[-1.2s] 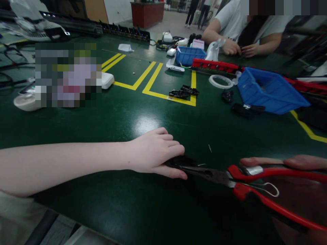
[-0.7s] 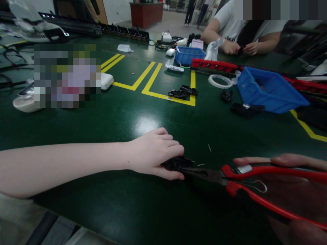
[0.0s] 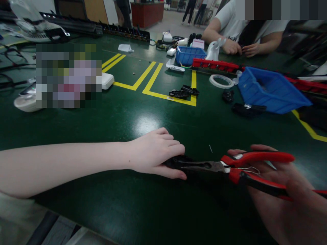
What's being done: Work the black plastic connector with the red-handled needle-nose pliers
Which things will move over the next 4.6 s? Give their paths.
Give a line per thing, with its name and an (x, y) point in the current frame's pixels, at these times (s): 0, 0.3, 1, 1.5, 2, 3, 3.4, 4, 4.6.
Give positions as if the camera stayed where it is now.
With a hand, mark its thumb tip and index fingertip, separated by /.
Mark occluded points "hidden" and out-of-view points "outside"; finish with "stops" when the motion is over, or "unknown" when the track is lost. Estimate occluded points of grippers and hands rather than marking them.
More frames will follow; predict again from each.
red-handled needle-nose pliers: (235, 169) (234, 168) (235, 174) hidden hidden (240, 174) (237, 175) (242, 184) (235, 172)
right hand: (268, 167)/(255, 150) (267, 164)/(253, 151) (274, 174)/(260, 153) unknown

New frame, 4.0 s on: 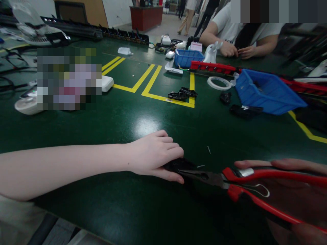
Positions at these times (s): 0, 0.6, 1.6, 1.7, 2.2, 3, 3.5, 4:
red-handled needle-nose pliers: (238, 184) (231, 172) (235, 175) (236, 176) (242, 186) (236, 179) (231, 173) (232, 172)
right hand: (281, 205)/(276, 164) (261, 173)/(253, 153) (275, 180)/(260, 153) (275, 180)/(262, 153) (288, 215)/(284, 164) (267, 181)/(266, 154) (249, 171)/(248, 152) (255, 166)/(248, 152)

